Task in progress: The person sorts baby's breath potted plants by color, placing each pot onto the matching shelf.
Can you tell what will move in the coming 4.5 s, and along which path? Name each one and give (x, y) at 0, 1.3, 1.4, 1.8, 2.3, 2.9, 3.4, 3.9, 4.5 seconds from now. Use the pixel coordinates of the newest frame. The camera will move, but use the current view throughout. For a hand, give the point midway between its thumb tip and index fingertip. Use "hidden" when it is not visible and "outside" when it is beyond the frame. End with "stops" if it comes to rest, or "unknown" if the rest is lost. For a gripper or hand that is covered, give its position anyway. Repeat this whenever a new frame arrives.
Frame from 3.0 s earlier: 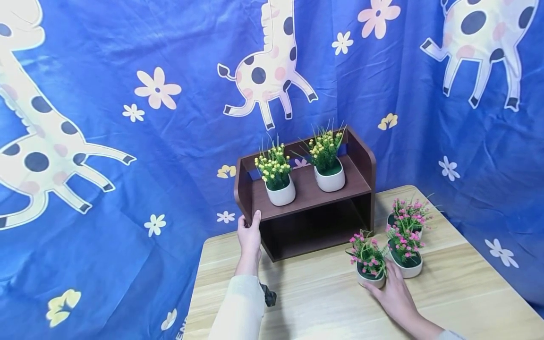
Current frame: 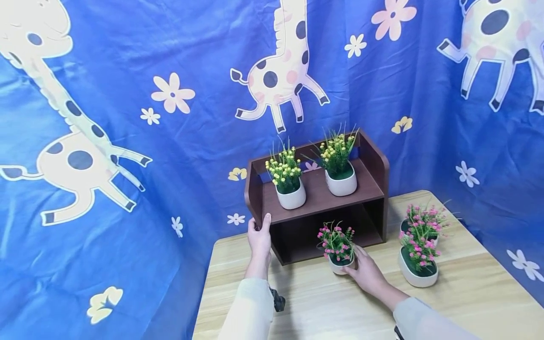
pink flowers in white pot: (340, 252) (329, 243) (329, 244) (322, 242) (316, 242) (308, 241) (306, 238) (302, 236) (301, 236)
right hand: (332, 256) (323, 247) (323, 247) (318, 246) (312, 248) (303, 247) (300, 245) (297, 243) (297, 241)

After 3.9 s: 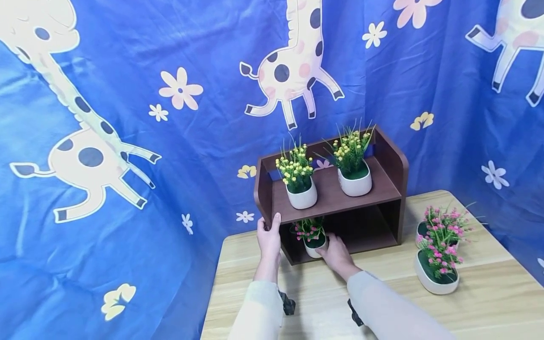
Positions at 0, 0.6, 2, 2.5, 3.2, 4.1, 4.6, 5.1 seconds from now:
right hand: (306, 243) (307, 242) (320, 247) (327, 261) (358, 275) (392, 294) (410, 299) (426, 298)

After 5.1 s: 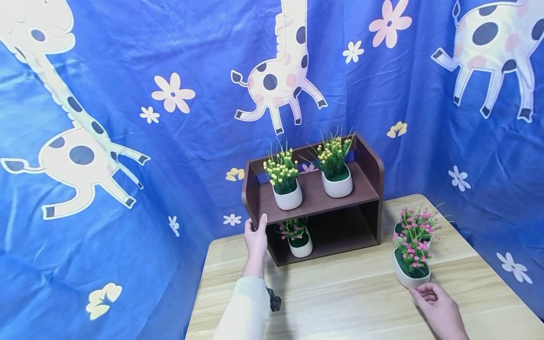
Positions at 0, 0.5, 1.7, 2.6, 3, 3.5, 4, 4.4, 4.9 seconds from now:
pink flowers in white pot: (412, 263) (412, 263) (412, 263) (410, 264) (399, 264) (380, 263) (363, 260) (351, 253) (343, 245)
right hand: (402, 291) (411, 281) (409, 270) (406, 272) (395, 273) (376, 272) (358, 270) (347, 263) (340, 254)

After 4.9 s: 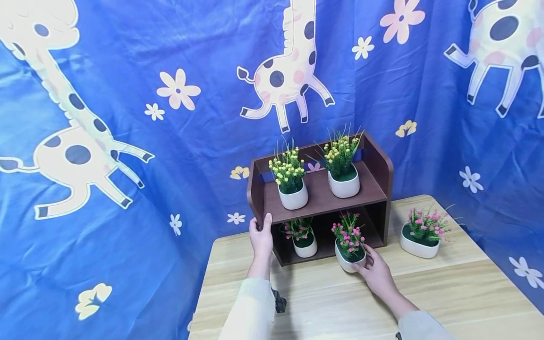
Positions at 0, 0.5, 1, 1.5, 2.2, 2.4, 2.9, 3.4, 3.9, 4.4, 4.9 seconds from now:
pink flowers in white pot: (349, 246) (344, 244) (341, 241) (338, 240) (336, 238) (335, 238) (332, 235) stops
right hand: (345, 255) (339, 252) (336, 248) (334, 247) (332, 244) (330, 244) (327, 242) (325, 239) (326, 238) (332, 241) (347, 248)

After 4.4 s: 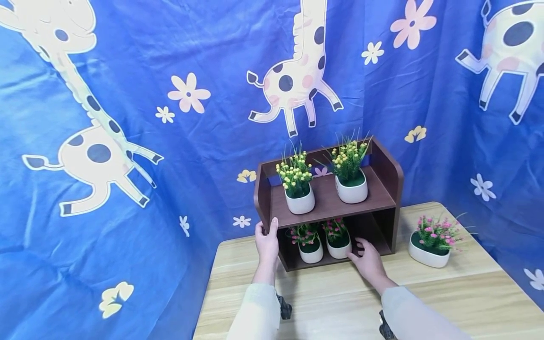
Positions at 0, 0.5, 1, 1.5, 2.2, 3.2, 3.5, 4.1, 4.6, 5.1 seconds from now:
right hand: (339, 247) (354, 254) (373, 264) (396, 269) (436, 266) (431, 254) (432, 252) (429, 254) (429, 258) (427, 259)

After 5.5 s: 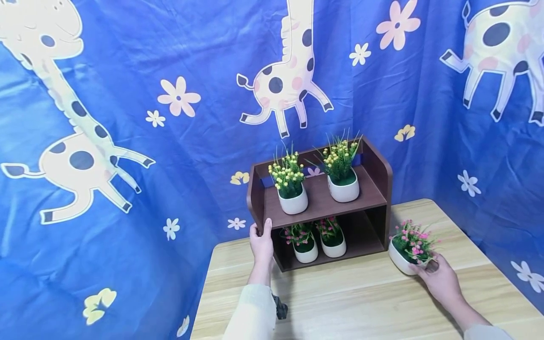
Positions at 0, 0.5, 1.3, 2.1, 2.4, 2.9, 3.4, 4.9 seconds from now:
pink flowers in white pot: (410, 249) (395, 255) (375, 249) (369, 242) (370, 244) (369, 243) (365, 237) (360, 228)
right hand: (407, 261) (394, 265) (370, 256) (364, 250) (364, 251) (361, 249) (357, 242) (352, 233)

